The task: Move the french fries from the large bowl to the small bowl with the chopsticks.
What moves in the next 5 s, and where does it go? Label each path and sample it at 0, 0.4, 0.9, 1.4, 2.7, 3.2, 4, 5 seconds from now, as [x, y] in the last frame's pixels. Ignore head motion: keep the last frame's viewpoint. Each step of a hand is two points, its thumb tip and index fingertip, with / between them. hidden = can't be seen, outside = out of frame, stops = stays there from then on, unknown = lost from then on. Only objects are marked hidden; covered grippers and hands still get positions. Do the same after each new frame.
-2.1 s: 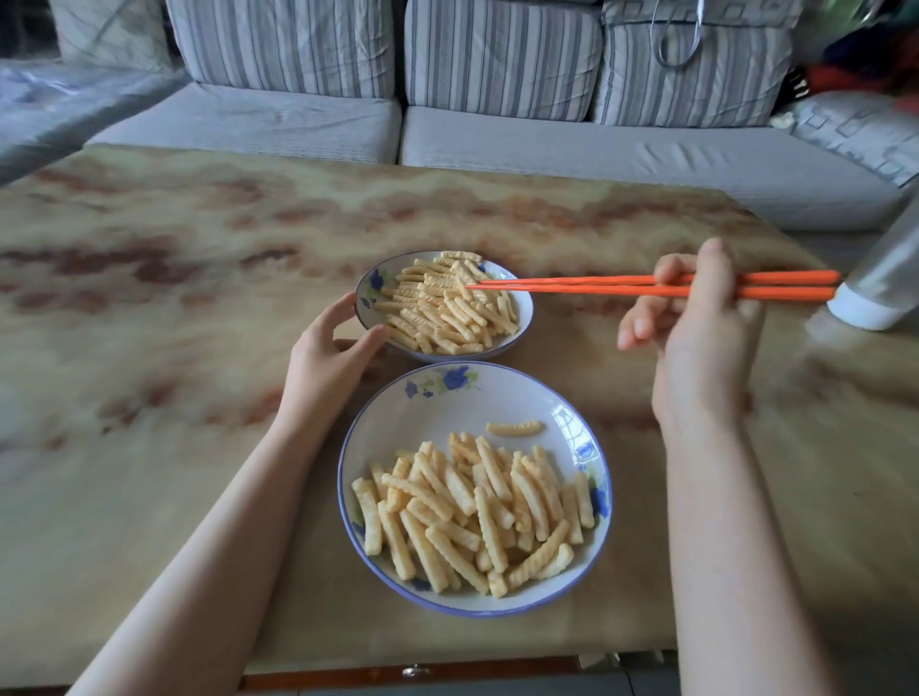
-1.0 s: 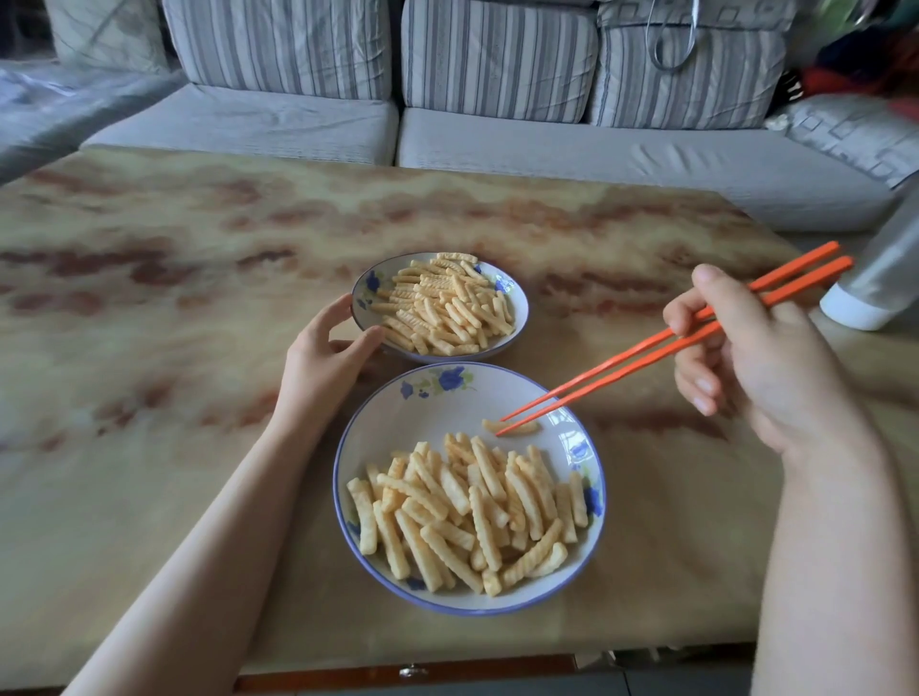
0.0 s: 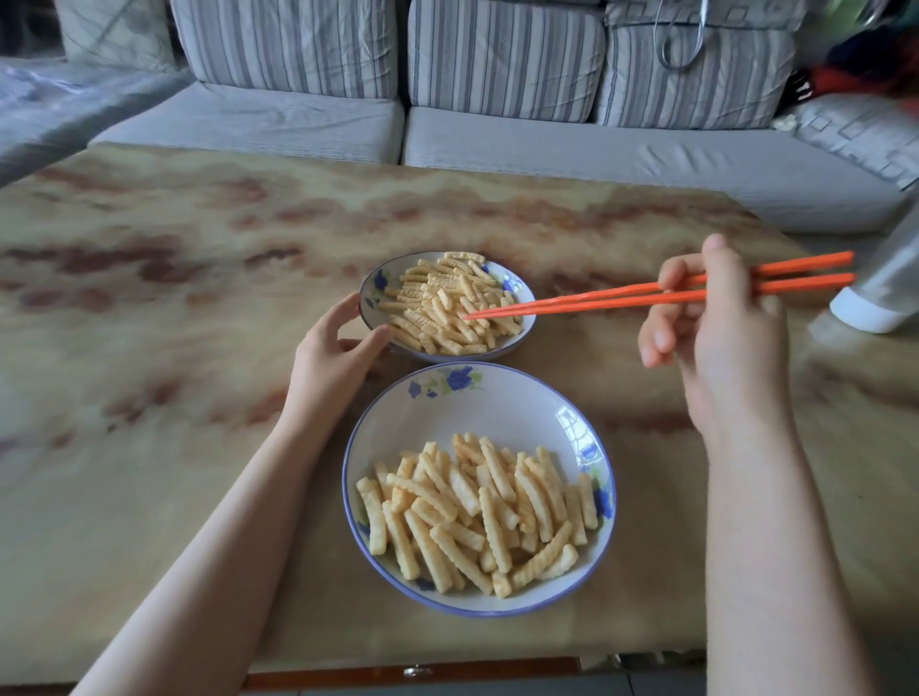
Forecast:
orange chopsticks: [661, 294] [717, 339] [651, 354] [693, 344] [630, 296] [670, 350] [681, 283] [603, 331]
french fry: hidden hidden hidden [510, 440] [454, 309] hidden hidden hidden
french fry: hidden hidden hidden hidden hidden [491, 470] [484, 276] hidden
right hand: [707, 241]/[665, 284] [760, 252]/[742, 319] [674, 277]/[666, 345] [729, 262]/[711, 329] [679, 250]/[632, 292] [697, 264]/[687, 341] [733, 246]/[695, 278] [641, 250]/[622, 322]

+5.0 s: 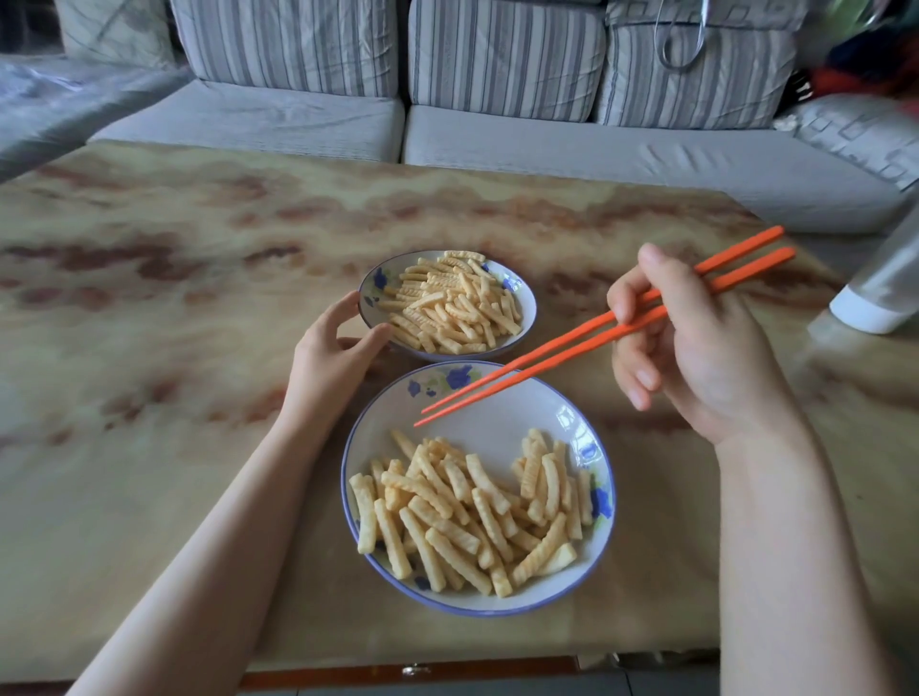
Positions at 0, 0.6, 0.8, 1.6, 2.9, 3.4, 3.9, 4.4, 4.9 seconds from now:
orange chopsticks: [603, 330] [576, 312] [614, 281] [608, 281] [631, 349] [612, 324] [634, 325] [629, 328] [608, 330]
french fry: [405, 443] [410, 384] [427, 293] hidden hidden hidden hidden hidden hidden
french fry: hidden hidden hidden hidden hidden [444, 393] [442, 409] [442, 409] [432, 410]
french fry: hidden hidden hidden hidden hidden [471, 413] [450, 419] [450, 419] [441, 419]
right hand: [641, 249]/[622, 321] [616, 239]/[594, 302] [665, 233]/[623, 276] [645, 231]/[609, 279] [651, 267]/[644, 343] [639, 253]/[618, 317] [655, 255]/[630, 320] [656, 256]/[635, 321] [634, 263]/[607, 322]

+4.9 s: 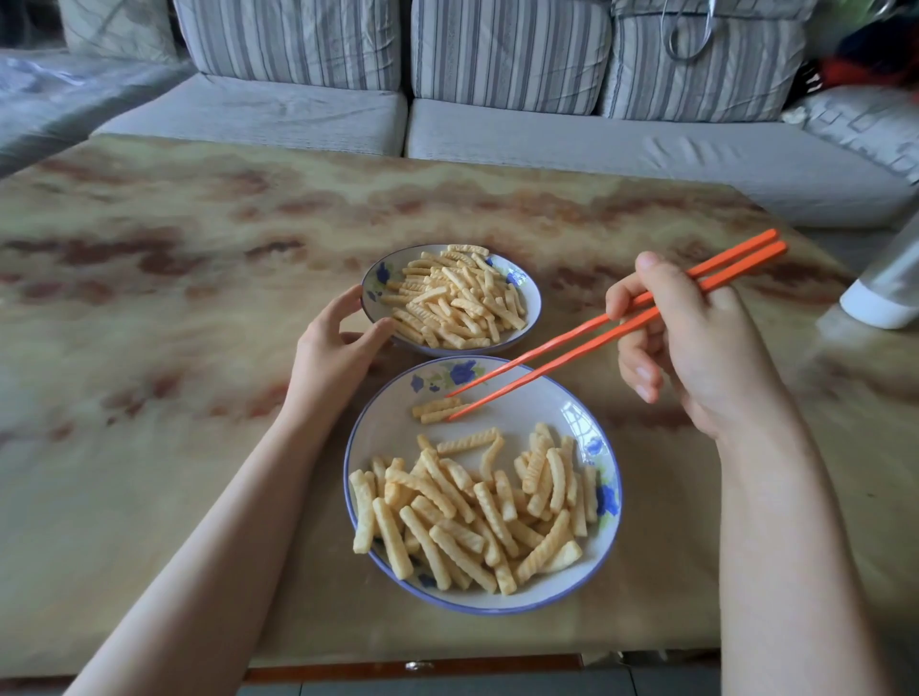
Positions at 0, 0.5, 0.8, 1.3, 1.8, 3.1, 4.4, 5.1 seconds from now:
orange chopsticks: [615, 324] [663, 288] [620, 282] [635, 307] [636, 334] [619, 302] [542, 280] [548, 373]
french fry: [435, 406] [453, 303] hidden hidden hidden hidden hidden hidden
french fry: [444, 415] [460, 313] hidden hidden hidden hidden hidden hidden
french fry: [490, 456] [490, 456] [490, 456] [490, 456] [452, 422] hidden hidden hidden
french fry: hidden [426, 446] [426, 446] [426, 446] [426, 446] [426, 446] [414, 293] hidden
right hand: [641, 256]/[613, 316] [714, 241]/[682, 278] [666, 250]/[617, 281] [682, 236]/[651, 297] [666, 253]/[656, 317] [648, 224]/[625, 296] [573, 230]/[535, 279] [584, 251]/[574, 339]

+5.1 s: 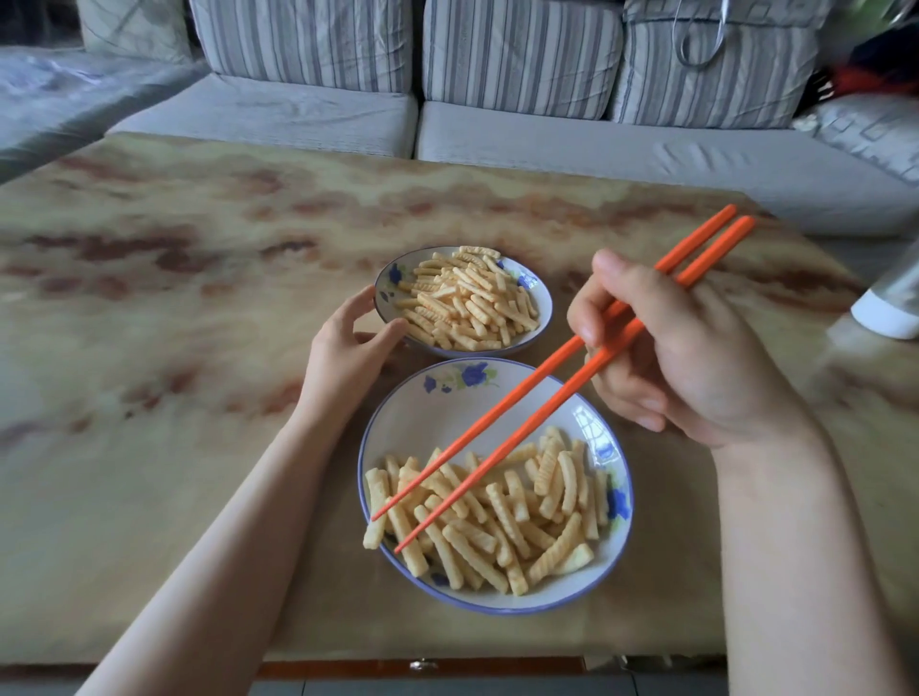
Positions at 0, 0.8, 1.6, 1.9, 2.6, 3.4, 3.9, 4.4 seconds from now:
orange chopsticks: [566, 376] [595, 304] [593, 271] [639, 284] [675, 343] [581, 275] [580, 266] [686, 333]
french fry: [378, 508] [394, 377] [440, 278] [438, 279] [438, 279] hidden hidden hidden
french fry: hidden [475, 459] [475, 459] [475, 459] [475, 459] [440, 293] hidden hidden
right hand: [604, 257]/[592, 343] [651, 223]/[634, 286] [628, 229]/[587, 273] [682, 215]/[650, 277] [698, 265]/[682, 331] [617, 226]/[575, 273] [614, 220]/[573, 266] [706, 247]/[692, 327]

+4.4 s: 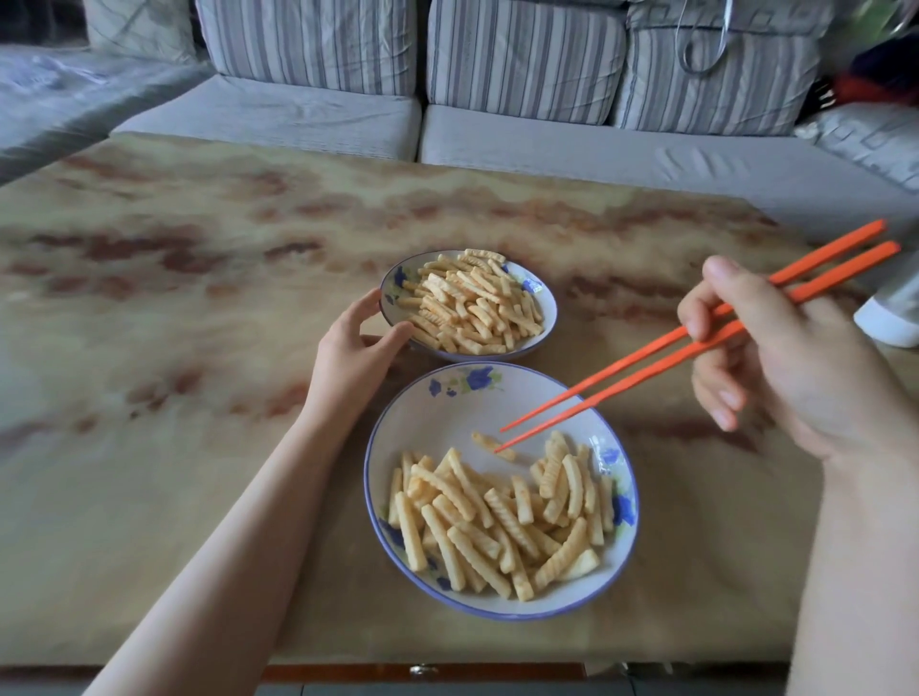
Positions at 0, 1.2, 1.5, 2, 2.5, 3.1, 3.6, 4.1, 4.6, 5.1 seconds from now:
orange chopsticks: [695, 340] [569, 275] [627, 308] [628, 343] [654, 313] [625, 289] [650, 319] [636, 322] [607, 283] [606, 275]
french fry: [494, 446] [426, 286] hidden hidden hidden hidden hidden hidden hidden hidden
french fry: hidden [467, 483] [467, 483] [467, 483] [443, 387] [448, 294] hidden hidden hidden hidden
french fry: hidden hidden hidden hidden [459, 430] [459, 430] [459, 430] [456, 416] [447, 283] [456, 275]
right hand: [716, 254]/[701, 334] [602, 225]/[562, 275] [661, 232]/[637, 299] [652, 254]/[639, 324] [694, 244]/[679, 297] [668, 246]/[622, 286] [672, 238]/[661, 315] [663, 239]/[649, 313] [652, 241]/[603, 283] [637, 231]/[593, 277]

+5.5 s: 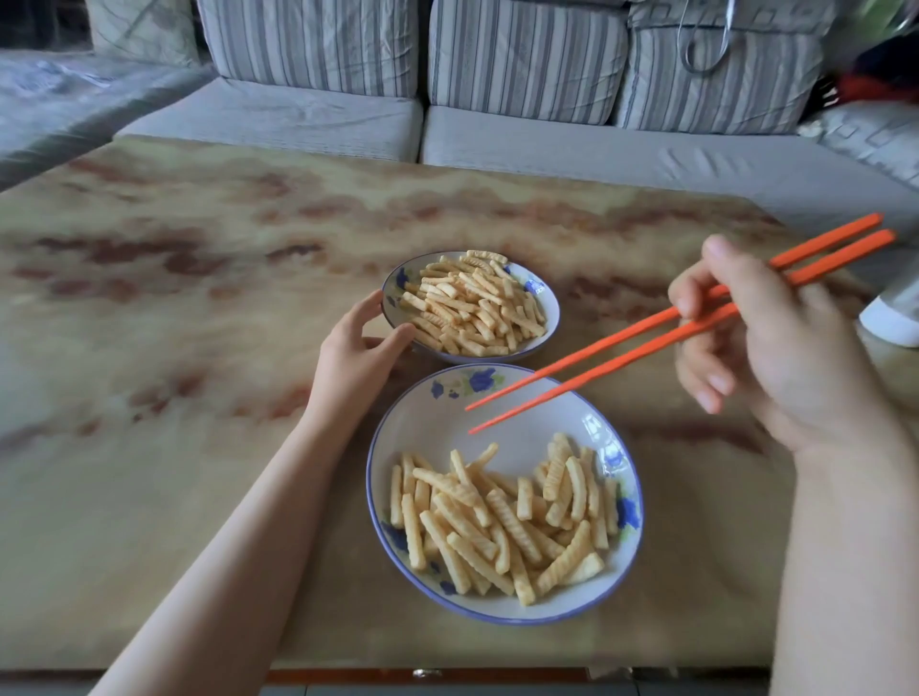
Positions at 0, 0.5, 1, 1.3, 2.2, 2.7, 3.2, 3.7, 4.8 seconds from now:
orange chopsticks: [676, 324] [668, 336] [688, 287] [620, 271] [659, 347] [630, 339] [660, 293] [613, 272] [658, 319]
french fry: [484, 458] [481, 452] [466, 320] [465, 271] hidden hidden hidden hidden hidden
french fry: hidden hidden hidden hidden hidden [462, 456] [456, 353] [458, 273] hidden
french fry: hidden hidden hidden hidden hidden hidden [472, 421] [472, 421] [458, 383]
right hand: [712, 240]/[690, 313] [694, 243]/[687, 318] [741, 230]/[721, 274] [663, 226]/[616, 270] [689, 250]/[684, 331] [644, 249]/[643, 330] [712, 227]/[691, 277] [657, 233]/[606, 273] [704, 244]/[691, 297]

